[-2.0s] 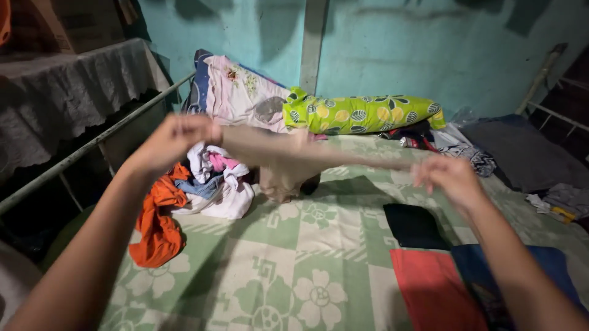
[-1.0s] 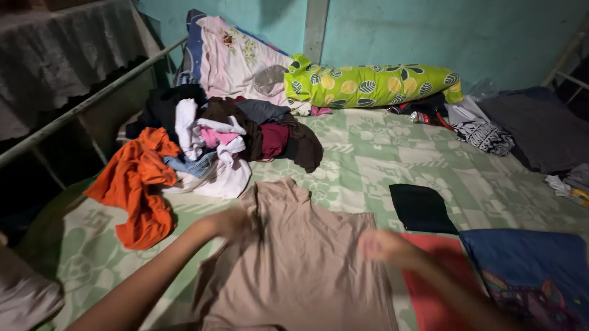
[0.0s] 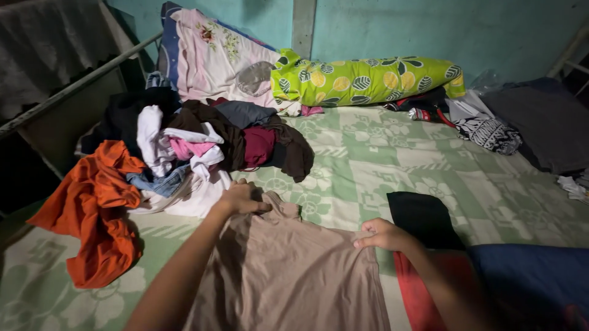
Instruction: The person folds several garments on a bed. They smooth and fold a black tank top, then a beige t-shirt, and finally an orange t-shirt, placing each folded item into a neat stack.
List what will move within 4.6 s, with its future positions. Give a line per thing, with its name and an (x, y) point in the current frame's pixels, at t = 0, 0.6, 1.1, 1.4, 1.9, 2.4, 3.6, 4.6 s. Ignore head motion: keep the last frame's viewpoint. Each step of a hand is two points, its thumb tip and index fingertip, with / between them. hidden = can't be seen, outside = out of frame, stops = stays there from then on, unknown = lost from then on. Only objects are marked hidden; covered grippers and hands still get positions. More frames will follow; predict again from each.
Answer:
beige t-shirt: (290, 278) (295, 275) (290, 282) (279, 285) (281, 284) (280, 290) (286, 292) (293, 268)
left hand: (266, 208)/(253, 192) (262, 205)/(260, 203) (248, 217)/(241, 203) (203, 237)/(199, 232) (198, 254)/(178, 261) (153, 327)/(157, 318) outside (221, 281)/(226, 261)
right hand: (356, 246)/(363, 242) (367, 250)/(369, 228) (369, 251)/(370, 231) (369, 248)/(368, 229) (369, 247)/(368, 228) (368, 247)/(368, 227) outside (388, 288)/(382, 280)

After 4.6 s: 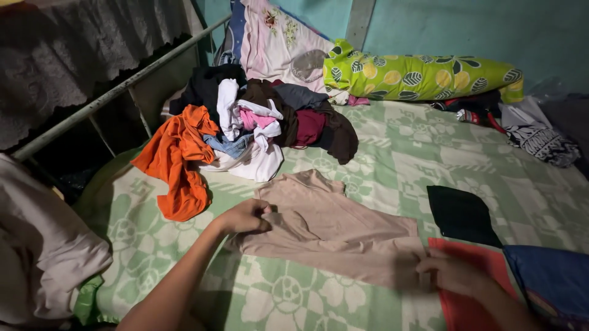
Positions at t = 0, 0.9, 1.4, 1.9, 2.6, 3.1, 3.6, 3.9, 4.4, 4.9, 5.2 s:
beige t-shirt: (329, 234) (331, 239) (330, 242) (330, 253) (336, 255) (329, 261) (320, 254) (320, 251) stops
left hand: (270, 232)/(274, 217) (251, 249)/(241, 247) (234, 247)/(230, 247) (230, 264)/(230, 264) (298, 234)/(294, 221) (302, 229)/(302, 223) (296, 230)/(288, 222) (259, 256)/(265, 236) (272, 250)/(263, 236) (275, 244)/(276, 233) (278, 228)/(272, 225)
right hand: (417, 267)/(411, 260) (404, 289)/(405, 282) (413, 291)/(406, 285) (424, 315)/(419, 306) (409, 299)/(409, 286) (299, 240)/(300, 218) (319, 249)/(330, 243) (323, 248)/(327, 244) (323, 243)/(331, 237) (306, 225)/(311, 216) (314, 225)/(323, 212)

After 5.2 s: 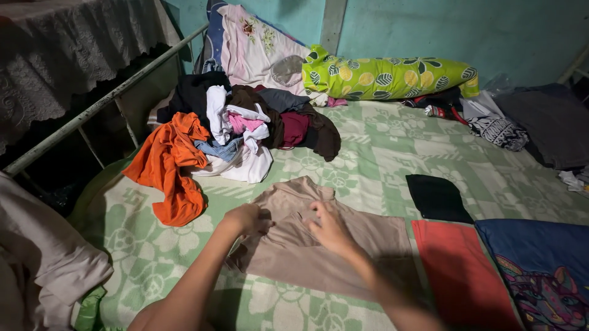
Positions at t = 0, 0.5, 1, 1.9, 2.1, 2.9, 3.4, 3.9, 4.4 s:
beige t-shirt: (308, 245) (322, 247) (318, 249) (308, 247) (306, 244) (318, 237) (318, 246) (324, 247) (322, 260)
left hand: (270, 227)/(264, 225) (241, 258)/(230, 257) (233, 255)/(223, 260) (282, 238)/(284, 230) (278, 264)/(284, 254) (286, 272)/(281, 263) (296, 201)/(294, 196) (294, 186)/(292, 183) (269, 234)/(271, 228)
right hand: (305, 222)/(312, 209) (386, 279)/(383, 249) (407, 320)/(408, 308) (313, 252)/(314, 241) (319, 262)/(312, 249) (325, 267)/(319, 251) (382, 229)/(378, 212) (383, 228)/(387, 221) (398, 247)/(398, 239)

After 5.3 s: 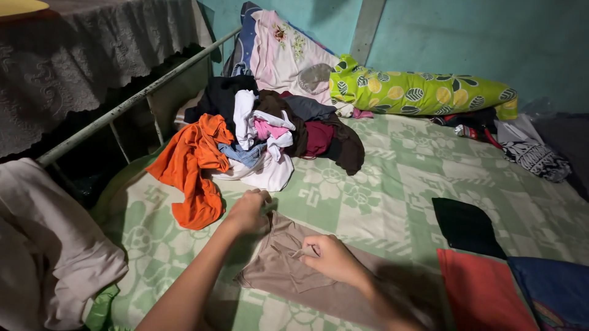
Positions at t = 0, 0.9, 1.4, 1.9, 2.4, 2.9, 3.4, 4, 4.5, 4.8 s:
beige t-shirt: (320, 279) (348, 269) (356, 274) (354, 274) (334, 280) (334, 280) (353, 277) (335, 280) (341, 271) (342, 271)
left hand: (266, 220)/(269, 205) (271, 214)/(270, 209) (288, 245)/(289, 239) (288, 260)/(287, 259) (299, 255)/(295, 247) (302, 233)/(296, 233) (316, 236)/(308, 225) (312, 241)/(314, 239) (296, 301)/(306, 270) (299, 285)/(308, 273)
right hand: (302, 261)/(306, 255) (304, 296)/(307, 287) (304, 282)/(305, 277) (303, 269)/(301, 265) (311, 244)/(314, 242) (326, 256)/(329, 246) (302, 295)/(306, 279) (318, 259)/(328, 218) (321, 225)/(326, 223) (323, 221)/(327, 220)

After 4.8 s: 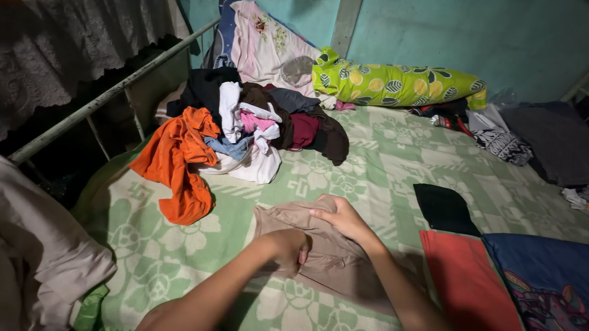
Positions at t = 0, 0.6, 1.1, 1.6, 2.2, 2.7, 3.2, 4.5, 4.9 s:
beige t-shirt: (331, 259) (331, 260) (333, 260) (334, 259) (330, 260) (337, 258) (318, 256) (341, 267) (332, 265)
left hand: (291, 276)/(299, 263) (302, 254)/(299, 248) (320, 256)/(317, 250) (309, 266)/(322, 234) (296, 240)/(303, 219) (254, 214)/(264, 200) (269, 201)/(269, 196) (329, 270)/(332, 263) (306, 274)/(302, 262)
right hand: (312, 212)/(315, 211) (312, 211)/(315, 210) (318, 198)/(315, 200) (314, 202)/(313, 198) (317, 200)/(316, 199) (287, 279)/(286, 261) (332, 277)/(326, 262) (406, 271)/(407, 267) (400, 267)/(404, 257)

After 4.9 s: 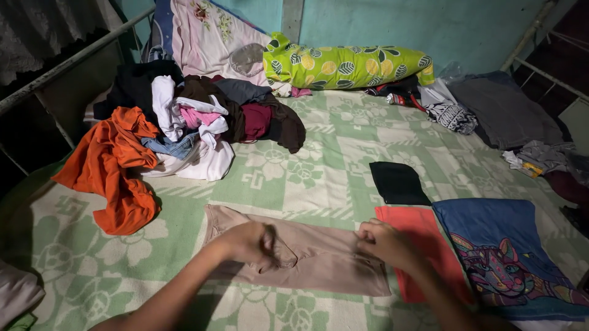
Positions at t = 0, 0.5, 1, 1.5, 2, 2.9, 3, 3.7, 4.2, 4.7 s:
beige t-shirt: (294, 256) (295, 254) (293, 251) (299, 253) (303, 251) (260, 253) (258, 256) (248, 256) (242, 250) (239, 249)
left hand: (267, 269)/(263, 257) (249, 277)/(245, 268) (213, 216)/(217, 205) (234, 227)/(228, 216) (234, 245)/(240, 240) (238, 190)/(248, 214) (235, 185)/(246, 216) (227, 216)/(225, 216) (220, 217)/(217, 211) (272, 228)/(274, 211)
right hand: (361, 247)/(364, 237) (365, 250)/(372, 235) (369, 253)/(367, 248) (368, 257)/(374, 257) (371, 256)/(367, 250) (286, 213)/(283, 214) (253, 216)/(254, 216) (227, 221)/(225, 219) (253, 238)/(261, 212) (251, 255)/(268, 222)

